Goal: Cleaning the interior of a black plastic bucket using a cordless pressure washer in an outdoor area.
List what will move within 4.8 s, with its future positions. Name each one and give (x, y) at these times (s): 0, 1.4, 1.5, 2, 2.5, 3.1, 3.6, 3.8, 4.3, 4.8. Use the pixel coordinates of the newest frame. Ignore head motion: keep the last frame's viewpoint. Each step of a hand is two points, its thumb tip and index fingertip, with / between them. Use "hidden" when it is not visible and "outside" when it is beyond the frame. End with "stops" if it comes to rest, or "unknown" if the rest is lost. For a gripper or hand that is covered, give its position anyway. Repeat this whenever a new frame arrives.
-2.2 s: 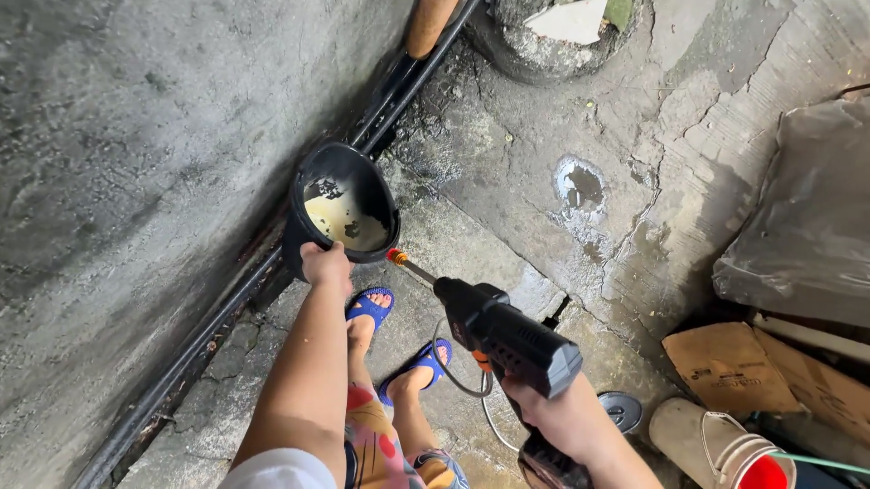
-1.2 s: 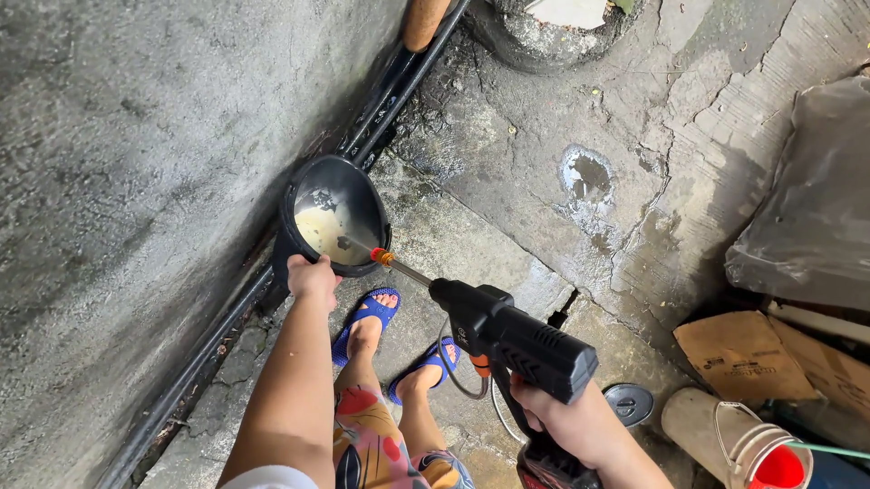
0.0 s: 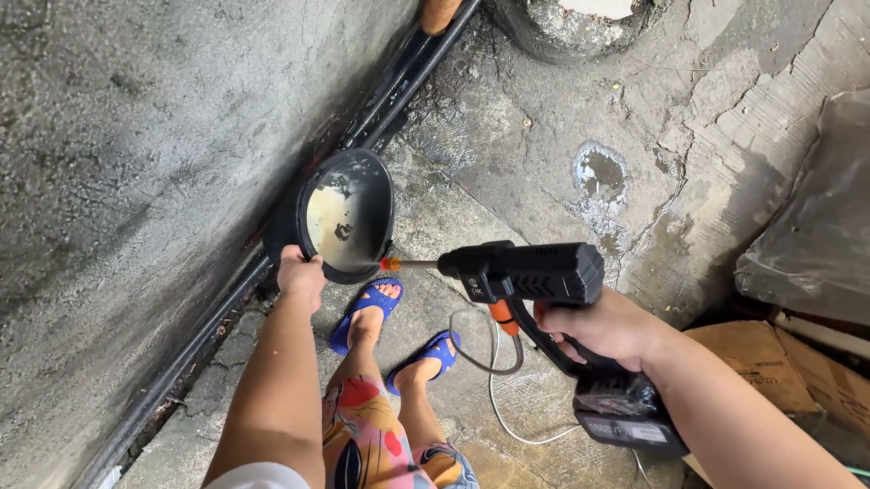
black plastic bucket: (337, 220) (334, 228) (336, 228) (315, 243) (322, 248) (304, 266) (305, 252) (311, 245) (328, 239) (319, 236)
black cordless pressure washer: (544, 292) (528, 262) (525, 257) (513, 261) (528, 300) (526, 330) (532, 332) (539, 330) (571, 352) (556, 361)
left hand: (316, 258)/(308, 257) (313, 262)/(305, 263) (315, 262)/(307, 263) (319, 250)/(310, 260) (325, 226)/(318, 241) (311, 219)/(304, 236) (302, 226)/(294, 243) (306, 225)/(298, 241) (318, 223)/(309, 237) (310, 222)/(301, 238)
right hand: (536, 328)/(553, 340) (529, 290)/(534, 292) (524, 286)/(528, 285) (504, 283)/(507, 284) (518, 331)/(513, 323) (515, 349)/(515, 362) (519, 344)/(522, 350) (524, 340)/(528, 343) (556, 357)/(557, 362) (543, 368)/(547, 374)

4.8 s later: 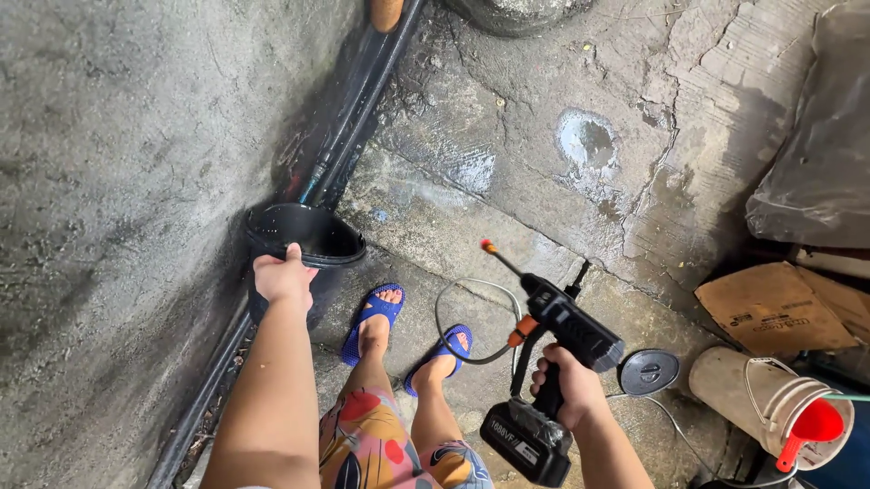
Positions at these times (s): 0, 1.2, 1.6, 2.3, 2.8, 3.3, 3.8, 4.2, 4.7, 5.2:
black plastic bucket: (302, 257) (324, 282) (323, 279) (318, 319) (295, 332) (287, 331) (274, 340) (371, 280) (543, 307) (382, 331)
black cordless pressure washer: (557, 342) (508, 328) (522, 346) (540, 381) (513, 389) (505, 403) (508, 399) outside outside outside
left hand: (290, 245)/(284, 262) (310, 276)/(306, 295) (308, 284)/(303, 300) (294, 335)/(289, 345) (277, 348)/(270, 358) (263, 358)/(256, 369) (250, 349)/(241, 363) (368, 282)/(350, 279) (529, 303)/(512, 298) (374, 324)/(363, 334)
right hand: (545, 352)/(550, 357) (495, 355)/(493, 364) (508, 376)/(507, 368) (533, 430)/(523, 424) (508, 436)/(511, 435) (500, 444)/(503, 449) (495, 441)/(502, 455) outside outside outside

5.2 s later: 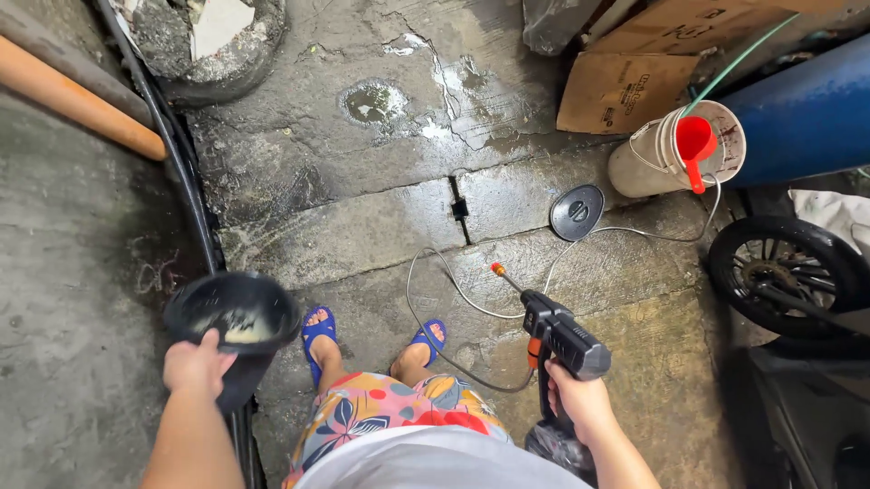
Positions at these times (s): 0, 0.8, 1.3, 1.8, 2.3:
black plastic bucket: (231, 330) (270, 299) (403, 240) (580, 219) (699, 211)
black cordless pressure washer: (560, 350) (555, 322) outside outside (805, 442)
left hand: (214, 329)/(219, 341) (239, 314)/(233, 330) (384, 236)/(374, 246) (558, 208)/(546, 206) (676, 205)/(671, 203)
right hand: (547, 365)/(549, 378) (544, 332)/(544, 340) outside outside (796, 444)/(783, 461)

